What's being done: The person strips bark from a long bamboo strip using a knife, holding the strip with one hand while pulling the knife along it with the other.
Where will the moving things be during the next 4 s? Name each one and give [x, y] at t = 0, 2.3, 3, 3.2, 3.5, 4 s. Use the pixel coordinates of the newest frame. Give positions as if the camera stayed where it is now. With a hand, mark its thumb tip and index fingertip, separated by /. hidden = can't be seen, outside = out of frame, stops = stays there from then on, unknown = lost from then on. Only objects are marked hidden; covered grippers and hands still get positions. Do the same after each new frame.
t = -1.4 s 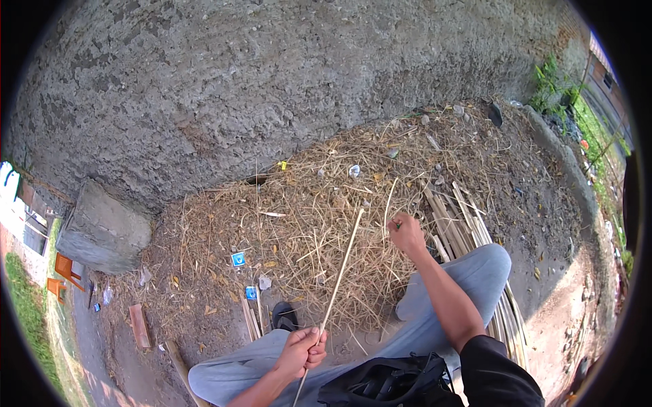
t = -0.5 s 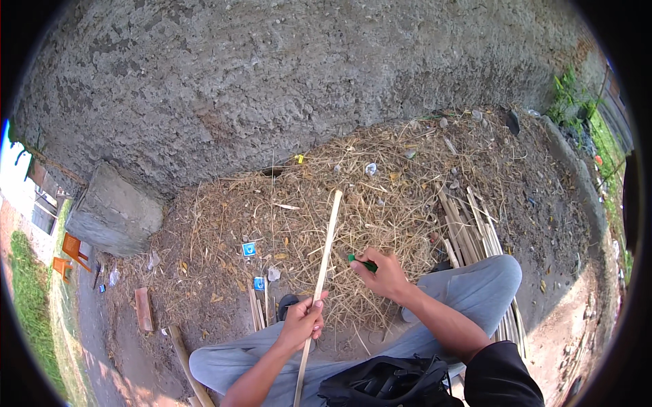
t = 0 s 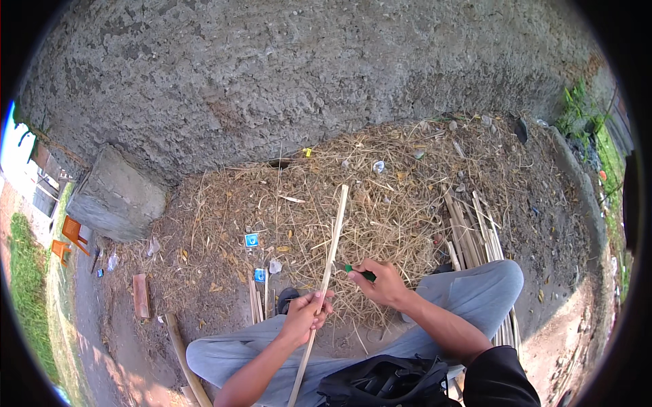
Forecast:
green-handled knife: [352, 270] [375, 265] [372, 248] [370, 249] [366, 252] [356, 264]
left hand: [321, 293]/[331, 296] [317, 298]/[324, 309] [321, 297]/[335, 304] [321, 297]/[336, 303] [319, 296]/[333, 302] [320, 298]/[332, 299]
right hand: [352, 275]/[361, 273] [373, 272]/[378, 268] [371, 253]/[379, 251] [369, 254]/[377, 252] [366, 257]/[375, 255] [355, 271]/[364, 267]

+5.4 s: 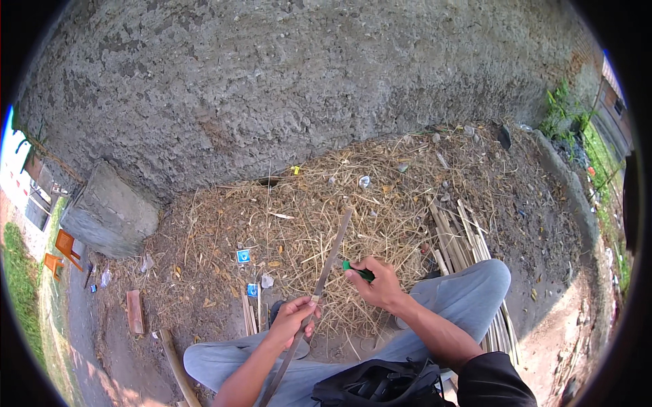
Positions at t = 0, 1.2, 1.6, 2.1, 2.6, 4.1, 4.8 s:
long bamboo strip: [314, 302] [318, 301] [318, 301] [314, 304] [318, 304] [316, 309] [319, 318]
green-handled knife: [350, 267] [330, 295] [332, 296] [328, 288] [332, 278] [343, 272] [358, 249]
left hand: [313, 304]/[320, 302] [311, 306]/[321, 314] [311, 303]/[321, 311] [309, 302]/[318, 310] [312, 303]/[322, 310] [306, 316]/[315, 326] [314, 326]/[320, 338]
right hand: [348, 273]/[357, 268] [333, 302]/[340, 298] [334, 301]/[341, 298] [329, 294]/[337, 291] [332, 283]/[339, 281] [343, 275]/[351, 276] [358, 252]/[366, 253]

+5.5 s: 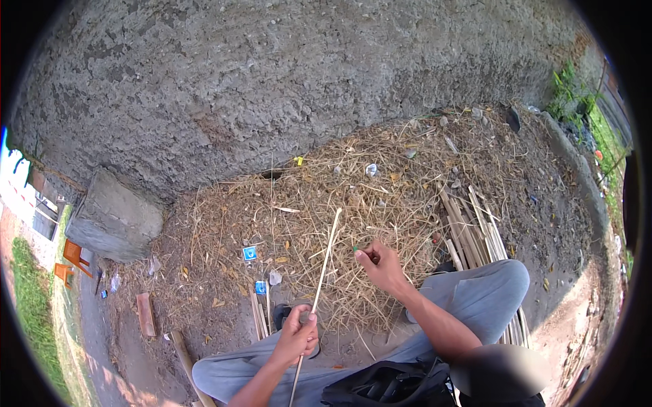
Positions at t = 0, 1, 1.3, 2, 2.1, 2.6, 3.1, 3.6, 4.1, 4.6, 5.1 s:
long bamboo strip: [314, 307] [317, 305] [319, 306] [333, 315] [334, 315] [323, 316] [316, 307] [320, 306] [320, 307] [329, 313] [325, 300]
green-handled knife: [360, 251] [331, 298] [330, 300] [360, 259] [362, 255] [390, 239] [353, 266] [333, 300] [332, 304] [347, 275] [420, 223]
left hand: [314, 315]/[317, 315] [309, 307]/[319, 317] [313, 305]/[322, 314] [329, 319]/[335, 332] [328, 320]/[335, 332] [315, 319]/[322, 331] [313, 312]/[325, 314] [317, 311]/[330, 315] [314, 309]/[324, 319] [322, 316]/[325, 330] [313, 323]/[316, 339]
right hand: [359, 251]/[366, 256] [333, 306]/[342, 300] [333, 308]/[341, 303] [359, 261]/[367, 260] [359, 259]/[368, 258] [385, 238]/[393, 240] [352, 269]/[361, 271] [335, 307]/[342, 303] [335, 310]/[343, 307] [347, 279]/[356, 279] [410, 218]/[414, 228]

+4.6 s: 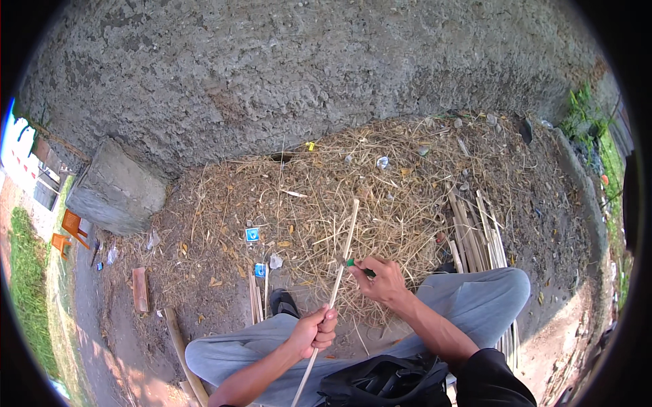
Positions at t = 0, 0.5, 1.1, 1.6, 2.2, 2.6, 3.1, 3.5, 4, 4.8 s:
long bamboo strip: [332, 301] [330, 288] [323, 293] [323, 294] [325, 296] [330, 304] [336, 303] [331, 299] [331, 296] [323, 300]
green-handled knife: [354, 265] [429, 220] [339, 282] [338, 285] [341, 279] [355, 257] [428, 219] [379, 237] [387, 246] [368, 250]
left hand: [325, 304]/[327, 319] [315, 310]/[317, 327] [316, 294]/[322, 307] [318, 295]/[322, 311] [320, 295]/[325, 309] [326, 304]/[330, 317] [323, 313]/[323, 330] [323, 307]/[326, 322] [325, 305]/[327, 310] [322, 304]/[326, 302]
right hand: [354, 269]/[363, 269] [421, 213]/[424, 224] [340, 289]/[350, 286] [339, 292]/[349, 291] [341, 285]/[349, 282] [355, 263]/[363, 262] [420, 216]/[426, 224] [377, 241]/[385, 241] [386, 251]/[395, 245] [369, 259]/[377, 250]

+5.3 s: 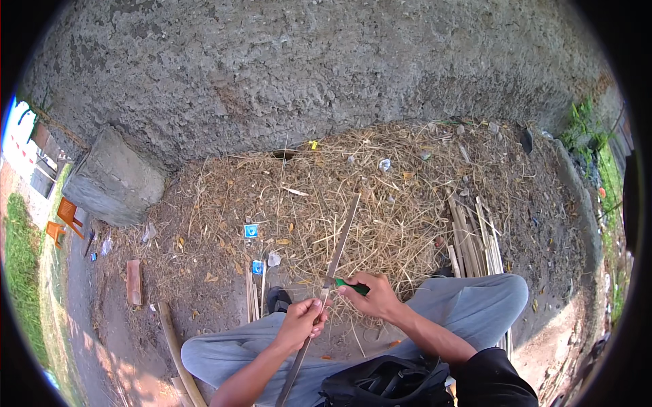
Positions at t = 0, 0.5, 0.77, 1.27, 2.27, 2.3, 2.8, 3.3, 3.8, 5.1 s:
long bamboo strip: [323, 298] [327, 297] [337, 303] [338, 299] [332, 301] [331, 301] [337, 311] [322, 305] [314, 295] [332, 312]
green-handled knife: [343, 283] [340, 292] [363, 262] [410, 233] [353, 272] [352, 272] [377, 244] [401, 229] [339, 275] [375, 248]
left hand: [320, 303]/[330, 304] [322, 304]/[331, 312] [327, 312]/[334, 322] [331, 311]/[342, 323] [332, 313]/[331, 324] [332, 314]/[331, 325] [333, 326]/[329, 338] [318, 314]/[321, 325] [314, 293]/[323, 302] [329, 318]/[330, 330]
right hand: [343, 290]/[351, 286] [342, 299]/[347, 294] [362, 266]/[370, 265] [406, 232]/[405, 243] [353, 280]/[359, 274] [354, 278]/[360, 272] [376, 249]/[381, 248] [398, 228]/[404, 235] [342, 278]/[350, 275] [370, 249]/[377, 251]

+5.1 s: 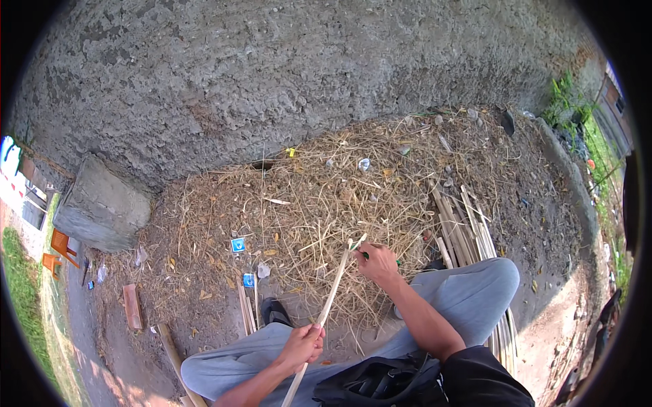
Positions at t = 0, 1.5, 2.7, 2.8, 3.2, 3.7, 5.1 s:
long bamboo strip: [322, 319] [309, 308] [319, 314] [316, 312] [330, 322] [324, 319] [320, 312]
green-handled knife: [360, 250] [328, 285] [334, 272] [331, 270] [365, 243] [368, 239] [336, 274]
left hand: [320, 326]/[322, 337] [309, 309]/[317, 317] [317, 313]/[319, 320] [316, 312]/[319, 320] [327, 330]/[328, 338] [323, 325]/[326, 335] [317, 315]/[320, 325]
right hand: [355, 252]/[362, 253] [330, 289]/[338, 288] [331, 281]/[336, 277] [332, 275]/[338, 273] [365, 247]/[366, 245] [363, 239]/[368, 246] [333, 279]/[340, 275]

